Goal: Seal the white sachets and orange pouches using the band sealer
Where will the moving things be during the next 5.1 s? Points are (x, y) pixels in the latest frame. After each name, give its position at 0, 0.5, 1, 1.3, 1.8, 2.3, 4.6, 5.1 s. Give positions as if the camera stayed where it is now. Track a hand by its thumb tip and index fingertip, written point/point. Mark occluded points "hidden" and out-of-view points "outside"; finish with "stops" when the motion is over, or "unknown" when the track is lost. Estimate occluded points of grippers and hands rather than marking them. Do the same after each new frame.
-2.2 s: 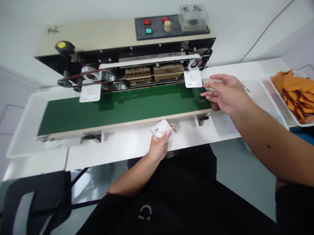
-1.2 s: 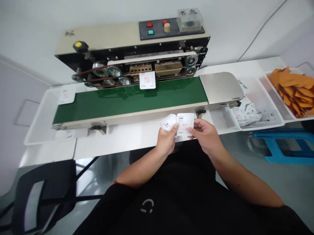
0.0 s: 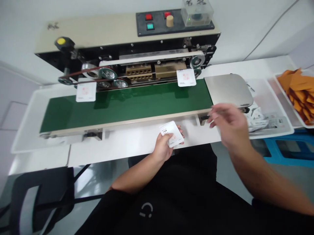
white sachet: (172, 133) (179, 135) (208, 111) (223, 76) (203, 71) (181, 79) stops
white sachet: hidden hidden (170, 135) (168, 134) (165, 131) (170, 134) (162, 80) (162, 80)
left hand: (174, 133)/(176, 124) (186, 136)/(183, 131) (179, 136)/(177, 130) (176, 134)/(175, 129) (173, 132)/(172, 127) (173, 132)/(173, 128) (179, 139)/(179, 138) (181, 144)/(181, 142)
right hand: (211, 114)/(212, 108) (188, 142)/(188, 136) (213, 117)/(215, 114) (226, 85)/(230, 82) (211, 74)/(214, 74) (195, 129)/(195, 124) (254, 115)/(262, 111) (242, 114)/(248, 108)

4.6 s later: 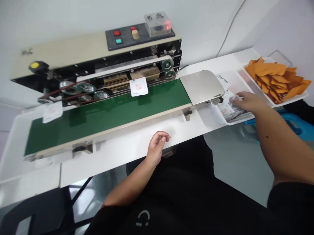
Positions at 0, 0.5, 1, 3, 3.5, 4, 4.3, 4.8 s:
white sachet: hidden hidden (240, 92) (172, 142) (178, 153) (172, 139) (182, 131) (174, 133)
white sachet: hidden hidden hidden hidden hidden (252, 94) (232, 116) (187, 126)
left hand: (164, 137)/(166, 136) (167, 141)/(168, 140) (167, 142)/(167, 141) (172, 137)/(177, 132) (177, 146)/(176, 137) (176, 142)/(175, 130) (188, 131)/(184, 121) (183, 133)/(180, 125)
right hand: (231, 103)/(237, 99) (221, 105)/(224, 99) (244, 94)/(248, 91) (237, 111)/(233, 110) (240, 110)/(234, 109) (244, 99)/(248, 96) (227, 118)/(225, 110) (185, 134)/(185, 123)

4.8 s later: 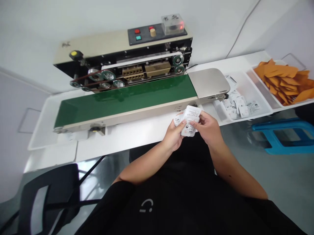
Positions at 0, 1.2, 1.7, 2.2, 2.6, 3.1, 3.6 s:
white sachet: (179, 120) (158, 125) (156, 129) (153, 126) (152, 126) (161, 122) (162, 122)
white sachet: (192, 115) (204, 123) (206, 81) (189, 68) (176, 73) stops
white sachet: hidden (167, 118) (166, 126) (164, 124) (164, 125) (175, 119) (191, 115)
left hand: (187, 120)/(185, 114) (164, 121)/(165, 118) (163, 127)/(163, 123) (159, 124)/(160, 120) (159, 125)/(161, 120) (171, 122)/(168, 114) (173, 122)/(170, 115)
right hand: (189, 122)/(189, 113) (215, 122)/(210, 121) (209, 84)/(211, 81) (193, 75)/(194, 67) (185, 74)/(190, 71) (176, 122)/(178, 116) (192, 116)/(196, 116)

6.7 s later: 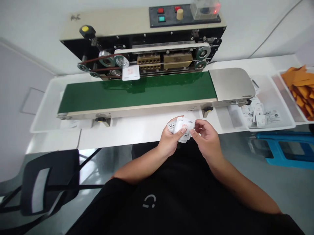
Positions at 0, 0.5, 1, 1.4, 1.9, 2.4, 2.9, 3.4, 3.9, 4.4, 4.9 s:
white sachet: (172, 126) (174, 123) (171, 122) (169, 121) (166, 119) (168, 120) (175, 119) (170, 120) (170, 118) (170, 119) (178, 118)
white sachet: (185, 126) (192, 120) (220, 99) (228, 66) (207, 62) (185, 68) stops
white sachet: hidden hidden (184, 126) (181, 125) (178, 123) (181, 123) (189, 122) (217, 94) (215, 65) (198, 67) (198, 67)
white sachet: hidden hidden hidden hidden hidden hidden hidden (182, 121) (181, 120) (180, 119) (189, 121)
left hand: (186, 129)/(181, 118) (188, 127)/(182, 116) (184, 124)/(178, 115) (181, 122)/(176, 115) (178, 120)/(173, 113) (180, 120)/(176, 113) (190, 120)/(183, 110) (184, 120)/(178, 112) (182, 118)/(178, 112) (181, 118)/(178, 112) (190, 121)/(185, 114)
right hand: (191, 130)/(193, 123) (199, 118)/(203, 119) (215, 107)/(216, 104) (219, 77)/(222, 76) (208, 65)/(210, 69) (206, 109)/(207, 107) (191, 126)/(195, 122) (219, 97)/(224, 98) (221, 67)/(218, 65) (225, 68)/(228, 62) (194, 123)/(195, 118)

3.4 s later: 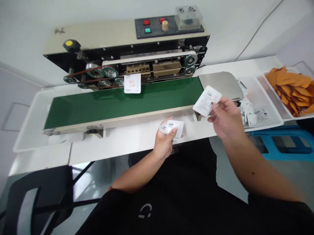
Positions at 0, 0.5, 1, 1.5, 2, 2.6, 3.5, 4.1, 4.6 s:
white sachet: (164, 128) (164, 126) (164, 126) (171, 126) (177, 132) (171, 130) (168, 127) (180, 129) (186, 126)
white sachet: (207, 101) (203, 73) (187, 75) (187, 75) (187, 75) (187, 75) (187, 75) (187, 75) hidden
white sachet: (176, 128) (175, 127) (174, 126) (183, 128) (193, 128) (216, 85) (188, 74) stops
left hand: (177, 128)/(171, 119) (176, 126)/(172, 119) (174, 126)/(172, 119) (183, 129)/(179, 120) (187, 134)/(183, 126) (179, 130)/(175, 125) (174, 127)/(171, 124) (182, 126)/(180, 124) (183, 130)/(180, 127)
right hand: (210, 103)/(214, 103) (209, 73)/(206, 71) (213, 75)/(214, 69) (188, 129)/(188, 124) (199, 126)/(201, 127) (212, 87)/(212, 88) (209, 70)/(209, 73) (192, 132)/(191, 128) (191, 131)/(192, 132)

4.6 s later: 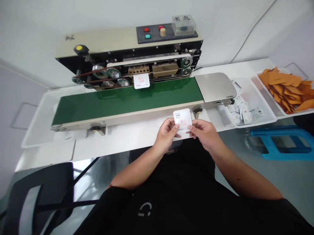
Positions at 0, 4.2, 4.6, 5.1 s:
bunch of white sachets: hidden hidden (249, 98) (190, 123)
left hand: (179, 124)/(178, 123) (176, 129)/(174, 130) (197, 125)/(194, 124) (181, 114)/(193, 116)

